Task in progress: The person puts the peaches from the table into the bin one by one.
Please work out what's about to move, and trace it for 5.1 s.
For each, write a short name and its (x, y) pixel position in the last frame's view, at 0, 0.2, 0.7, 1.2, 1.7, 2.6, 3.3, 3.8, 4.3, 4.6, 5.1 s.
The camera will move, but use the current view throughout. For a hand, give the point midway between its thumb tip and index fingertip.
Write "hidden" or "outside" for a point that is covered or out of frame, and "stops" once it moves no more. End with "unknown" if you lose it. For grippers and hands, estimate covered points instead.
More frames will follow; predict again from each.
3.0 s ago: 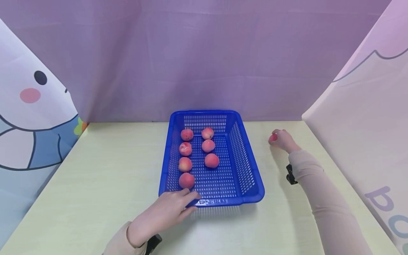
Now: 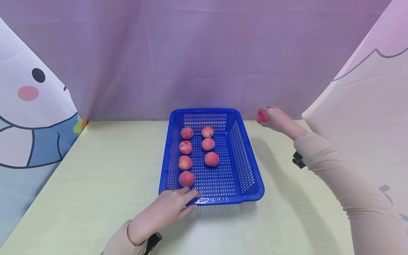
pink peach: (263, 118) (259, 117) (252, 116) (243, 118) (233, 124) (219, 141) (212, 155) (210, 162) (210, 166) (210, 170) (209, 174)
right hand: (259, 118) (256, 118) (248, 118) (239, 120) (230, 126) (213, 141) (208, 159) (205, 166) (206, 172) (205, 174) (203, 179)

